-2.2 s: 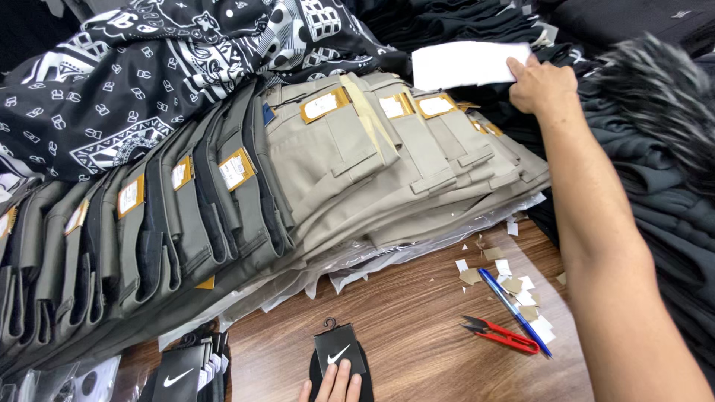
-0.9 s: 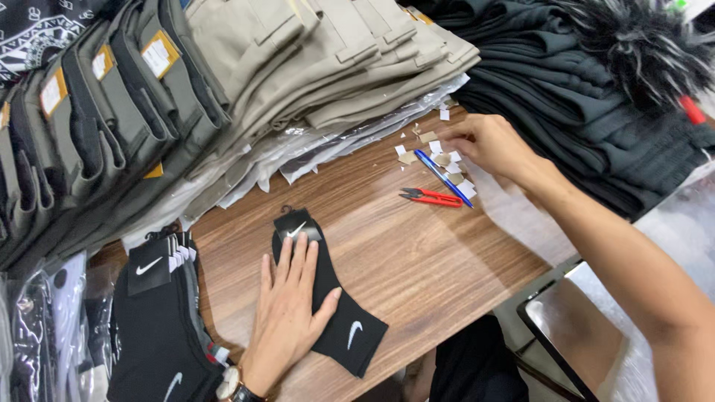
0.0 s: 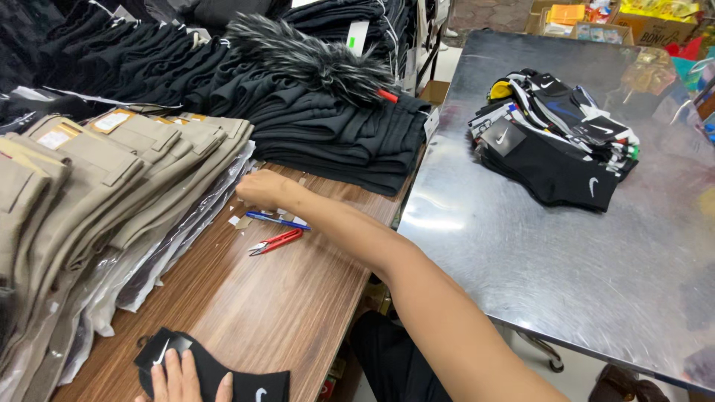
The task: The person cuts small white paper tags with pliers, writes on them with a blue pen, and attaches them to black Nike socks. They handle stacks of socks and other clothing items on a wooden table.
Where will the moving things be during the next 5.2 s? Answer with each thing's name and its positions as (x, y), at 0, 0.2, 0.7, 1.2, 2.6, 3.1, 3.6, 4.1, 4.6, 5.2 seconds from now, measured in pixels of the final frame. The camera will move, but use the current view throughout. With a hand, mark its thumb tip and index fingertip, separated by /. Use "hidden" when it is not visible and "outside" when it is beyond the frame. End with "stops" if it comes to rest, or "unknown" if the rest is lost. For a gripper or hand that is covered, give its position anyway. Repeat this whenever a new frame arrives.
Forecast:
red thread snips: (277, 241) (277, 241) (277, 241) (257, 243) (228, 304) (222, 314) (223, 311) (224, 306) (222, 303) (207, 325)
small white paper tag: hidden hidden (229, 208) (193, 347) (189, 346) (185, 350) (185, 353) (194, 349) (197, 346) (173, 352)
left hand: (231, 366)/(186, 346) (219, 370)/(179, 347) (208, 358)/(186, 337) (186, 352)/(189, 349) (176, 362)/(170, 341) (189, 361)/(178, 347) (182, 365)/(181, 355) (184, 359)/(192, 358) (192, 357)/(189, 338) (166, 359)/(171, 345)
right hand: (246, 204)/(250, 198) (245, 198)/(250, 197) (232, 203)/(235, 206) (246, 266)/(234, 252) (200, 334)/(189, 326) (197, 349)/(183, 341) (197, 347)/(192, 341) (201, 337)/(197, 336) (201, 329)/(195, 330) (200, 341)/(202, 348)

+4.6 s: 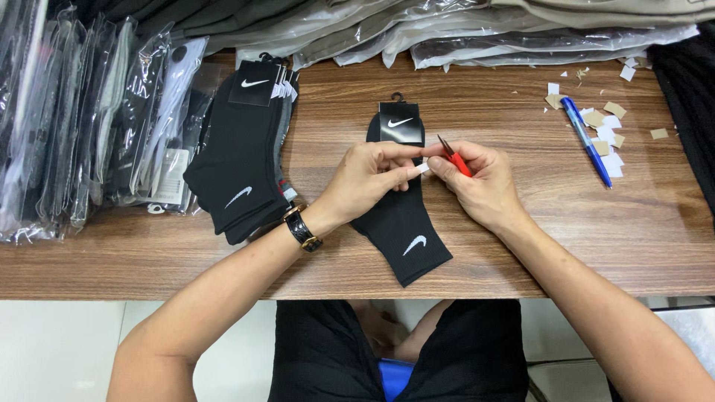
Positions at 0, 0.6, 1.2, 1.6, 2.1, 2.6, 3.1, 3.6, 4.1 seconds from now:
red thread snips: (457, 160) (436, 162) (432, 160) (435, 161) (433, 164) (443, 159) (437, 167) stops
small white paper tag: (421, 169) (417, 153) (420, 158) (422, 159) (422, 164) (422, 159) (424, 154) stops
left hand: (416, 172)/(425, 156) (410, 152)/(419, 147) (413, 158)/(420, 151) (415, 160)/(424, 153) (417, 162)/(424, 155) (416, 162)/(421, 154) (412, 152)/(415, 148) stops
right hand: (437, 161)/(430, 155) (438, 170)/(425, 175) (435, 169)/(420, 177) (436, 171)/(422, 176) (438, 172)/(429, 182) (451, 167)/(434, 177) (444, 175)/(424, 179) stops

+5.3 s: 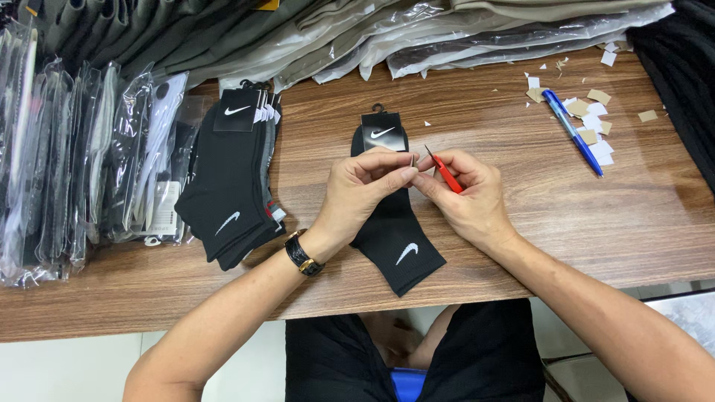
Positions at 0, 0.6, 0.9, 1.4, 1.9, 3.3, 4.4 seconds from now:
red thread snips: (445, 173) (445, 165) (445, 163) (468, 152) (456, 109) (450, 127) (533, 122)
small white paper tag: (413, 163) (412, 169) (412, 168) (387, 150) hidden hidden (421, 202)
left hand: (405, 172)/(413, 159) (396, 165)/(409, 161) (395, 164)/(412, 163) (388, 151)/(389, 151) (367, 149)/(368, 153) (383, 162)/(380, 166) (403, 202)/(429, 188)
right hand: (417, 177)/(421, 169) (426, 171)/(422, 173) (426, 170)/(422, 174) (460, 114)/(451, 141) (456, 65)/(428, 82) (466, 160)/(463, 124) (563, 135)/(578, 128)

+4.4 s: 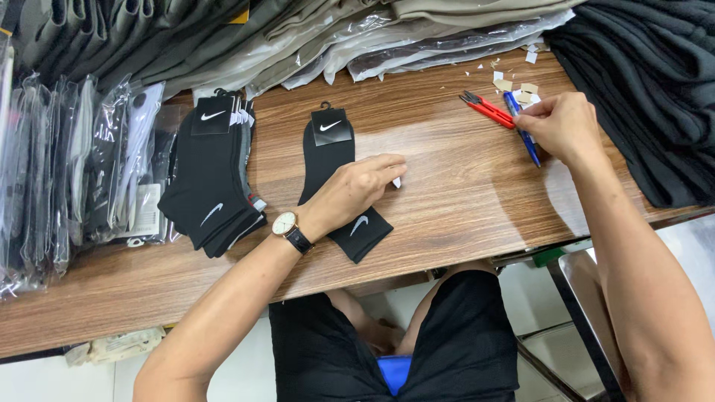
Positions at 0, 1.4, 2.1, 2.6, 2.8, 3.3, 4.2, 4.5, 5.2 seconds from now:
blue ballpoint pen: (523, 130) (452, 123) (447, 128) (448, 128) (447, 130) (448, 131) (452, 130) (449, 135) (449, 138)
small white paper tag: (397, 181) (400, 169) stops
left hand: (380, 182)/(403, 168) (377, 204)/(397, 171) stops
right hand: (518, 121)/(530, 115) (426, 147)/(428, 144) (415, 163)/(422, 160) (414, 163)/(423, 161) (413, 164)/(423, 162) (415, 168)/(425, 165) (416, 166)/(426, 163) (414, 168)/(424, 165) (416, 173)/(424, 171)

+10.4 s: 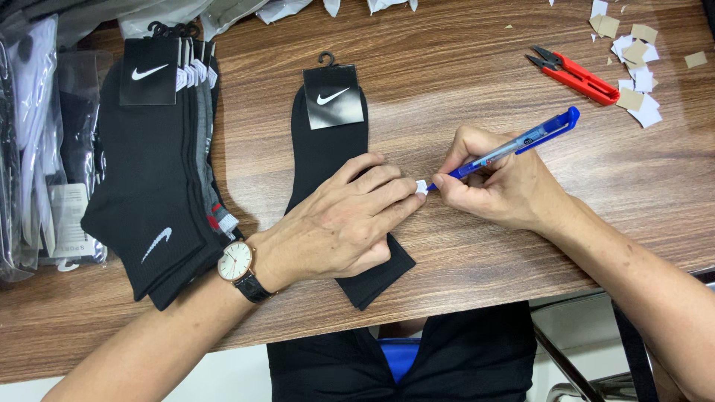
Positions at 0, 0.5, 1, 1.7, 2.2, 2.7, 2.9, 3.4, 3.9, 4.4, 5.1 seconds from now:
small white paper tag: (421, 188) (423, 198) stops

